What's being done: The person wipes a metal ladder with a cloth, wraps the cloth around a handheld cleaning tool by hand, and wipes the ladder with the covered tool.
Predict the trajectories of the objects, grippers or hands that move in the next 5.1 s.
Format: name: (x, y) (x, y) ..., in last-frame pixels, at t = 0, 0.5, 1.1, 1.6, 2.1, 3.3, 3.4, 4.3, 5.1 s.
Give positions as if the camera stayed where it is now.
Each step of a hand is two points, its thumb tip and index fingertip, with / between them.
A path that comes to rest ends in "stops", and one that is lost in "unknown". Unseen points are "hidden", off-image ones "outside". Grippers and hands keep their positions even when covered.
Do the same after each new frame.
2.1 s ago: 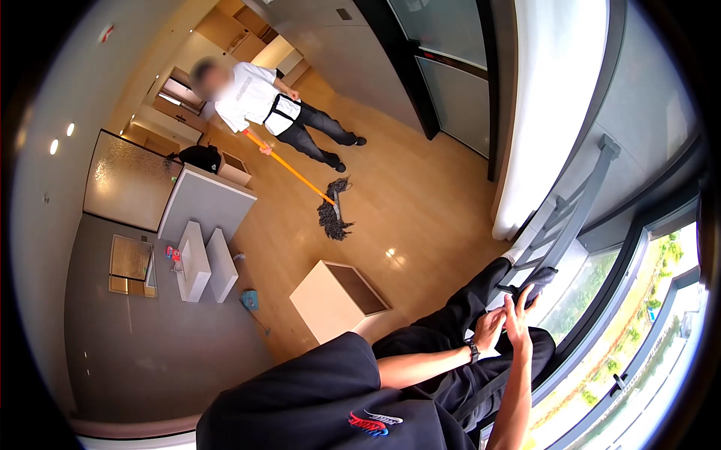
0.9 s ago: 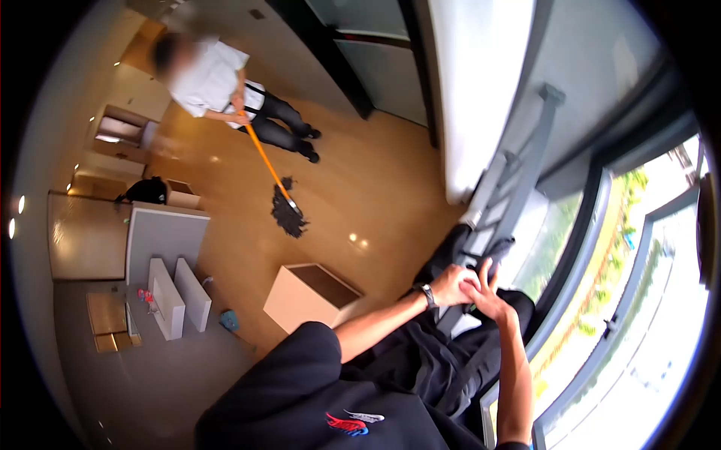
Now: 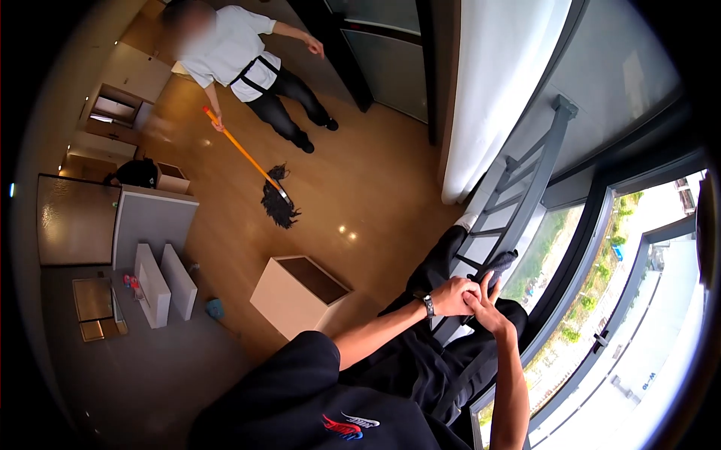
right hand: (462, 296)/(486, 274) (468, 293)/(488, 274) (475, 285)/(486, 272) (472, 287)/(489, 273) (472, 287)/(491, 273) (467, 291)/(492, 273) (466, 292)/(493, 272) (463, 300)/(504, 274) (473, 339)/(504, 275)

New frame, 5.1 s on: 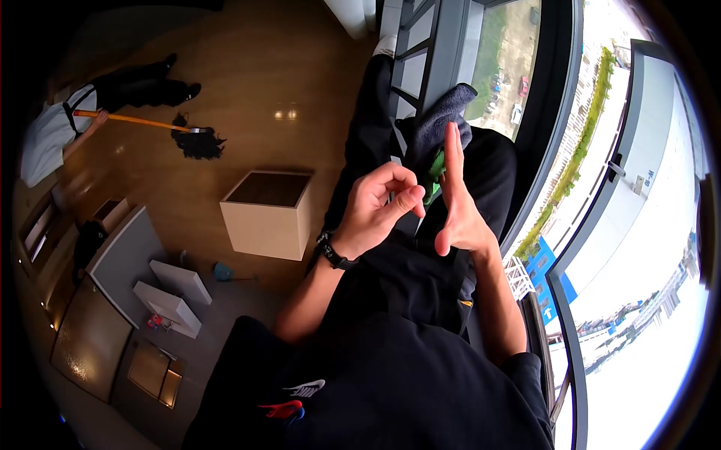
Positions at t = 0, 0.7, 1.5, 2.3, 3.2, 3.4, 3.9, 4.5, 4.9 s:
left hand: (418, 190)/(415, 189) (477, 202)/(469, 191) (481, 199)/(486, 190) (406, 148)/(406, 177) (407, 165)/(401, 168) (407, 166)/(400, 167) (414, 165)/(398, 163) (406, 162)/(397, 164) (404, 159)/(399, 159)
right hand: (437, 277)/(459, 124) (538, 235)/(451, 136) (555, 229)/(456, 138) (560, 223)/(452, 134) (406, 125)/(413, 134) (405, 124)/(413, 136) (410, 134)/(409, 127) (415, 122)/(415, 130) (421, 127)/(406, 134)

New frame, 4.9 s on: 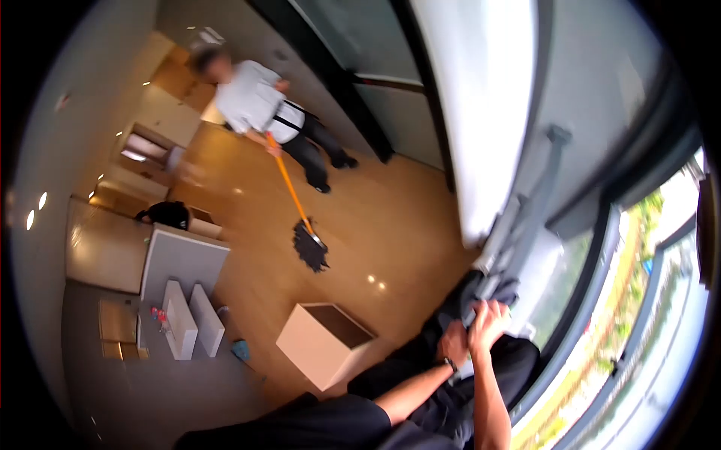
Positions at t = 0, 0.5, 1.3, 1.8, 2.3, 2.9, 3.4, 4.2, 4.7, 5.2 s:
right hand: (483, 304)/(475, 308) (499, 370)/(532, 307) (567, 319)/(505, 327) (527, 296)/(498, 322) (507, 295)/(492, 315) (482, 304)/(480, 316) stops

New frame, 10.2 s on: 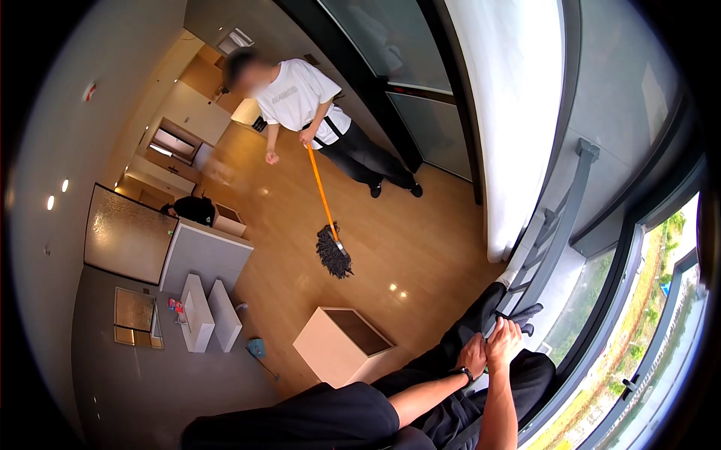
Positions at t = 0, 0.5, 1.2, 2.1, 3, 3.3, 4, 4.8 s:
dark grey and green cloth: (510, 317) (510, 317) (510, 317) (510, 317) (510, 317) (499, 330) (511, 325) (527, 348)
left hand: (483, 340)/(481, 341) (484, 338)/(481, 341) (485, 339)/(482, 341) (494, 337)/(492, 336) (488, 341)/(487, 342) (488, 341)/(486, 344) (498, 345)/(500, 331) (517, 386)/(537, 373)
right hand: (502, 319)/(500, 326) (502, 319)/(500, 326) (503, 319)/(500, 329) (528, 284)/(530, 289) (516, 298)/(549, 286) (511, 307)/(542, 296) (503, 326)/(540, 313) (548, 435)/(530, 334)

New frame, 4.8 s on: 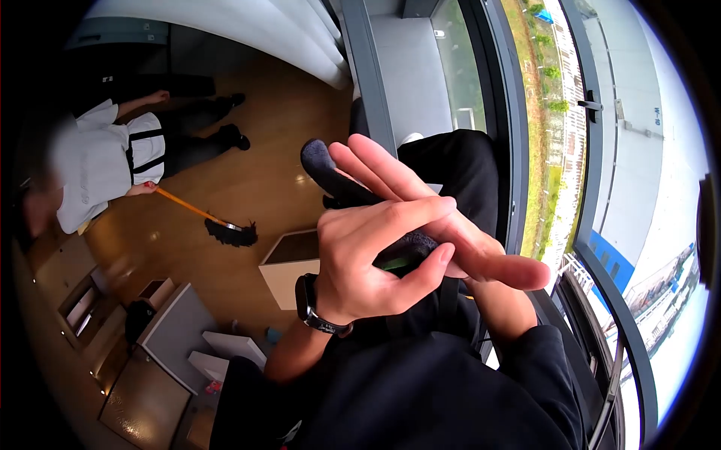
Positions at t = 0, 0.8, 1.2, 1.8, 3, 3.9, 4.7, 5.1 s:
dark grey and green cloth: (360, 197) (315, 208) (244, 283) (298, 249) (287, 245) (359, 135) (302, 281) (359, 234)
left hand: (431, 242)/(444, 201) (412, 243)/(416, 232) (349, 317)/(342, 313) (394, 296)/(391, 283) (378, 283)/(375, 270) (453, 191)/(448, 167) (386, 309)/(378, 299) (435, 274)/(430, 262)
right hand: (555, 284)/(367, 151) (556, 276)/(323, 143) (493, 356)/(254, 217) (458, 288)/(336, 193) (435, 265)/(311, 192) (596, 144)/(343, 90) (449, 336)/(278, 236) (580, 295)/(338, 151)

